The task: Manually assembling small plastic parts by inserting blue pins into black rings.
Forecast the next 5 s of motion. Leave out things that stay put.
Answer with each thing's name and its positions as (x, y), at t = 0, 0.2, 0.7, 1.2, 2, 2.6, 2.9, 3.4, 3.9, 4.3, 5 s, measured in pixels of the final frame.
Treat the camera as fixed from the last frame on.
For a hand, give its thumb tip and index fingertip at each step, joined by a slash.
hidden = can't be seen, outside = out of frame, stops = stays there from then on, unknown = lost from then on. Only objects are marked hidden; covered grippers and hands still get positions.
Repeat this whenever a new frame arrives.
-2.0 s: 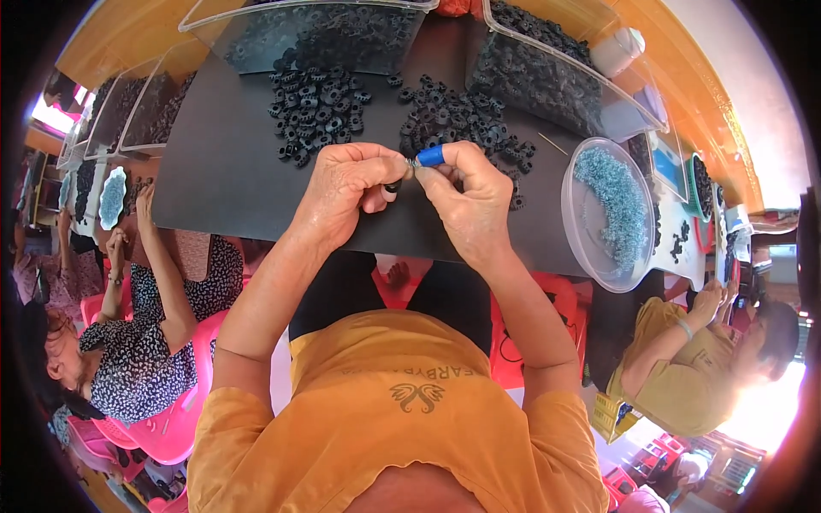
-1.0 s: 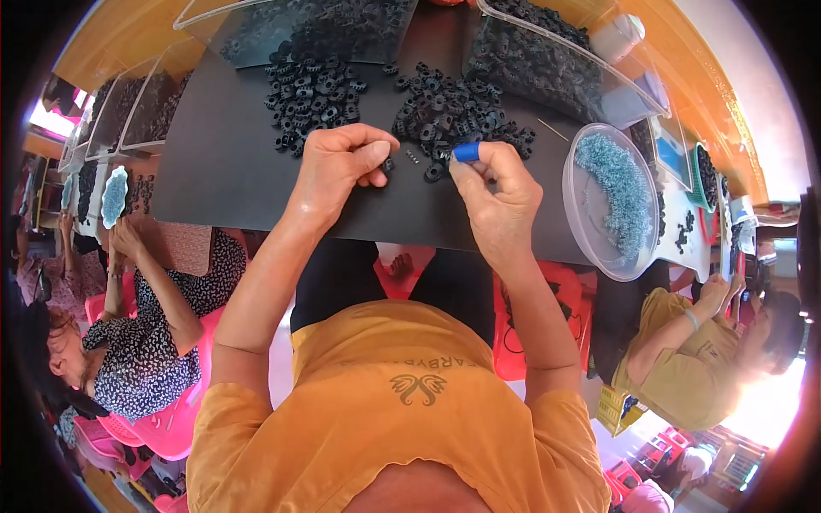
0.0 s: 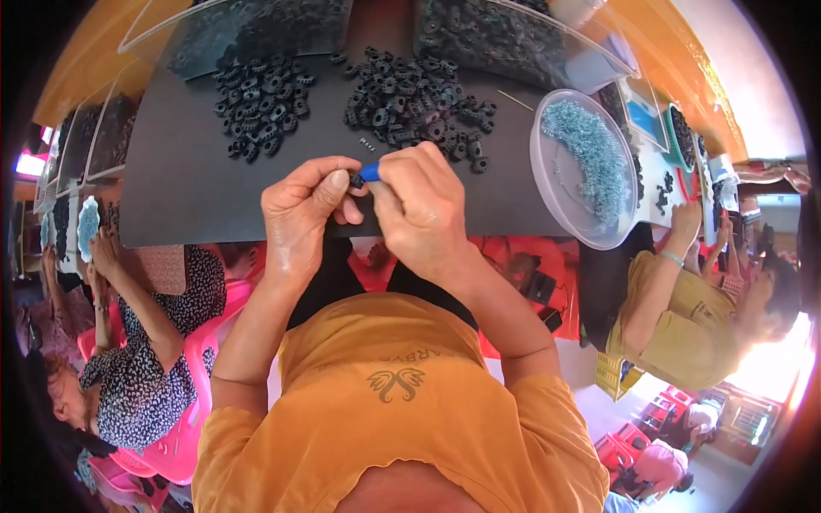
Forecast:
left hand: (343, 172)/(354, 163) (357, 179)/(371, 169) (362, 193)/(364, 175) (365, 198)/(366, 174) (358, 187)/(366, 178) (361, 188)/(368, 180) (364, 185)/(371, 177) (360, 189)/(367, 181) stops
right hand: (384, 178)/(380, 171) (389, 183)/(398, 179) (370, 211)/(374, 183) (369, 221)/(373, 191) (502, 127)/(493, 111) (469, 118)/(477, 112) (466, 116)/(478, 111) (459, 163)/(473, 153) (449, 193)/(454, 183) (424, 196)/(421, 183) (402, 214)/(404, 199)

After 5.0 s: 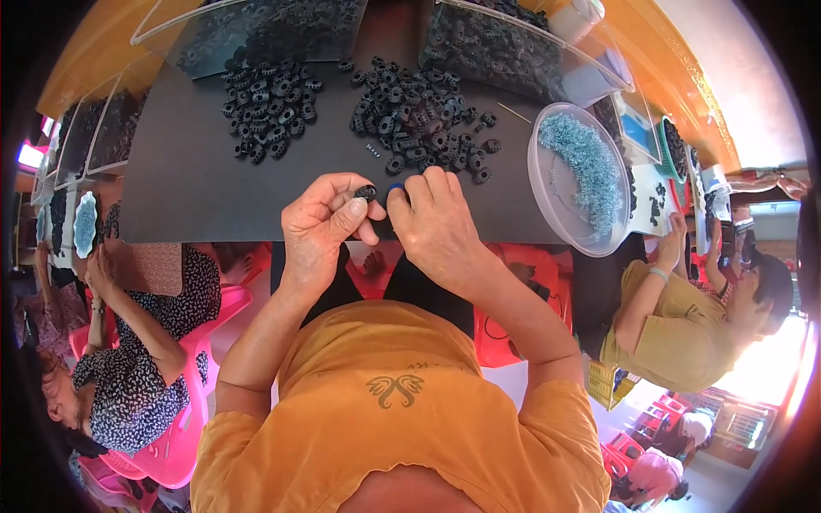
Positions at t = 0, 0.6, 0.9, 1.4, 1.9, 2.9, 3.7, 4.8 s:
black oval plastic ring: (366, 193) (366, 193) (369, 193) (374, 197) (372, 204) (371, 209) (367, 207) (373, 216)
small black plastic plunger: hidden hidden hidden (388, 195) (385, 201) (384, 208) (379, 205) (386, 215)
right hand: (402, 220)/(404, 206) (420, 207)/(414, 190) (417, 197)/(417, 183) (397, 191)/(395, 183) (395, 202)/(396, 197) (393, 209)/(398, 203) (388, 208)/(400, 204) (397, 218)/(408, 215)

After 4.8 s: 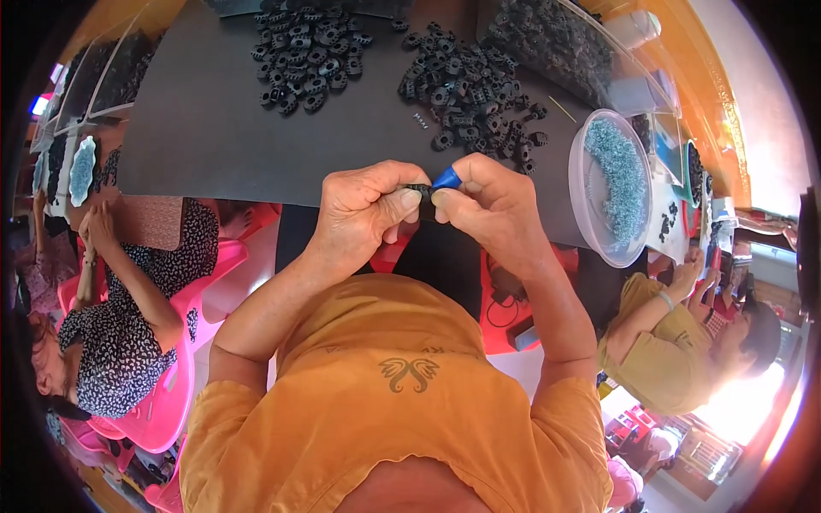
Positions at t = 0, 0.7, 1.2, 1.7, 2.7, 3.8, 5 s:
left hand: (418, 192)/(425, 192) (421, 196)/(428, 187) (414, 190)/(427, 177) (375, 154)/(384, 149) (390, 168)/(406, 159) (486, 165)/(506, 149) (502, 180)/(503, 171)
right hand: (439, 197)/(450, 195) (445, 196)/(456, 191) (434, 194)/(448, 187) (442, 199)/(445, 179) (519, 186)/(530, 179) (506, 172)/(526, 173) (498, 189)/(517, 188)

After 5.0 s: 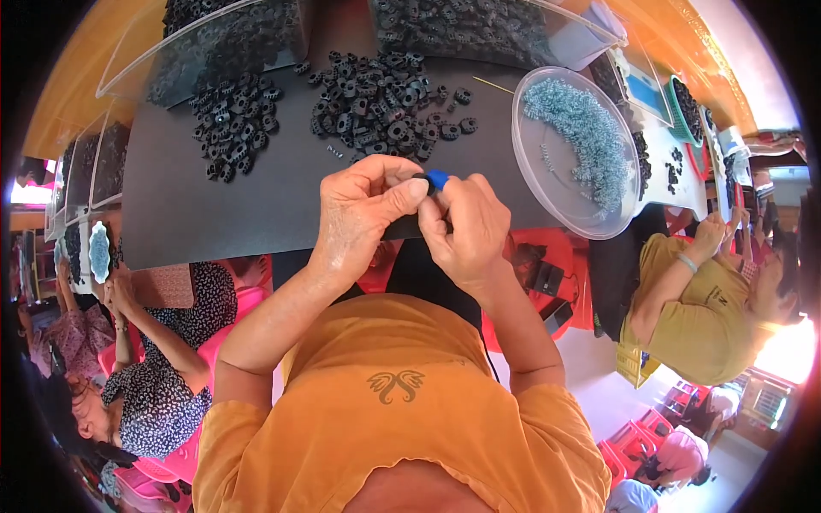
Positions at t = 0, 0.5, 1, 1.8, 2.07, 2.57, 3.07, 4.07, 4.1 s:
black oval plastic ring: (422, 181) (420, 193) (420, 206) (429, 215) (433, 214) (428, 218) (420, 211) (413, 202) (411, 203)
small light-blue spring: hidden hidden hidden hidden (496, 184) (444, 216) hidden hidden hidden
left hand: (417, 183)/(421, 173) (409, 192)/(418, 180) (417, 211)/(421, 198) (427, 219)/(430, 208) (430, 219)/(437, 204) (429, 226)/(435, 207) (420, 216)/(426, 203) (409, 210)/(414, 194) (408, 210)/(413, 194)
right hand: (429, 192)/(442, 186) (430, 207)/(443, 195) (524, 197)/(526, 202) (558, 166)/(567, 166) (510, 197)/(520, 180) (463, 222)/(468, 205) (443, 229)/(441, 216) (460, 108)/(463, 101) (462, 108)/(465, 101)

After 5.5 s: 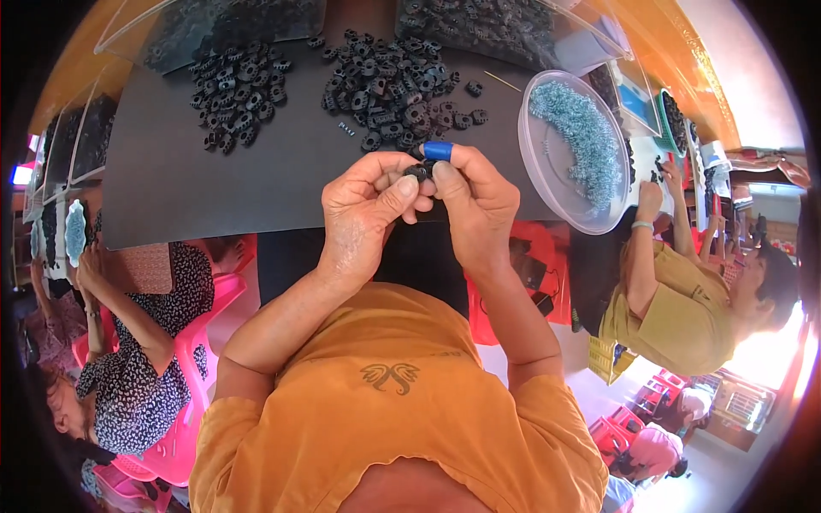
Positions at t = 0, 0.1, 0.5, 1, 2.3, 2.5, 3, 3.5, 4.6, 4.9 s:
black oval plastic ring: (416, 173) (415, 173) (412, 175) (416, 179) (414, 192) (414, 192) (411, 190) (329, 164) hidden hidden
small black plastic plunger: (428, 165) (425, 164) (433, 167) (444, 171) (428, 189) (426, 192) (424, 191) (344, 164) hidden hidden
left hand: (413, 178)/(418, 163) (411, 179)/(415, 161) (408, 182)/(413, 164) (413, 186)/(418, 171) (420, 196)/(426, 188) (417, 197)/(422, 191) (417, 195)/(421, 185) (329, 170)/(331, 155) (317, 177)/(321, 163) outside
right hand: (438, 168)/(430, 155) (433, 170)/(426, 154) (431, 179)/(438, 161) (453, 179)/(456, 163) (439, 191)/(447, 189) (437, 200)/(447, 196) (433, 199)/(443, 198) (397, 187)/(404, 170) (400, 198)/(396, 190) (401, 192)/(398, 183)

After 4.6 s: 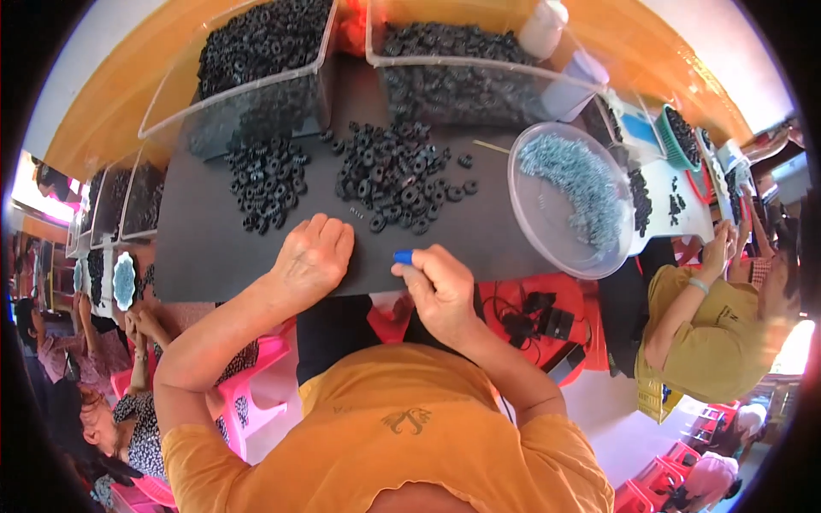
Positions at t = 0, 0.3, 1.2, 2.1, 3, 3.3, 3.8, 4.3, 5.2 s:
small light-blue spring: (357, 213) (357, 213) (357, 213) (357, 213) (343, 221) (339, 224) hidden hidden hidden
small black plastic plunger: hidden hidden hidden hidden (327, 191) (327, 191) (327, 191) (327, 191) (321, 228)
left hand: (339, 250)/(341, 239) (412, 54)/(421, 40) (336, 197)/(339, 176) (333, 201)/(337, 191) (323, 241)/(324, 228) (325, 244)/(327, 229) (334, 250)/(336, 235) (309, 241)/(314, 227) (318, 239)/(325, 227)
right hand: (409, 265)/(404, 259) (409, 260)/(405, 252) (407, 263)/(406, 254) (408, 263)/(408, 254) (368, 222)/(366, 210) (352, 228)/(358, 224) (342, 244)/(340, 232) (341, 193)/(331, 182) (326, 230)/(320, 220)

